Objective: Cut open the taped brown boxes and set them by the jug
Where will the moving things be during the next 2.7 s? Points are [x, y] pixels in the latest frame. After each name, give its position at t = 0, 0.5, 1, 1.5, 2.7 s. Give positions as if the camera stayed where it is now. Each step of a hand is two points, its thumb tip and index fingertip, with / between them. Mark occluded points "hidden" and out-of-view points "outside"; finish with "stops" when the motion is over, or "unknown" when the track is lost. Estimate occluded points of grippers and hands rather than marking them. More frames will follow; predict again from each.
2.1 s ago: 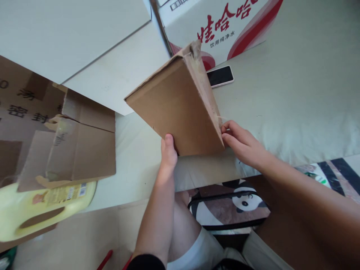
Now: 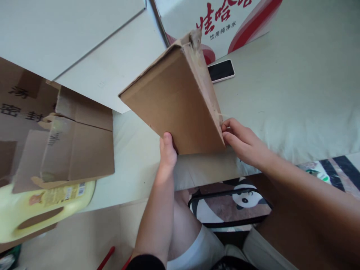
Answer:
small taped brown cardboard box: [176, 97] [176, 97] [176, 97] [176, 96] [161, 92]
left hand: [160, 133]/[167, 118] [161, 134]/[168, 118] [161, 133]/[168, 117] [161, 134]/[169, 118] [149, 130]/[165, 114]
right hand: [222, 135]/[223, 135] [223, 134]/[223, 135] [222, 134]/[223, 135] [222, 134]/[223, 136] [206, 159]/[198, 130]

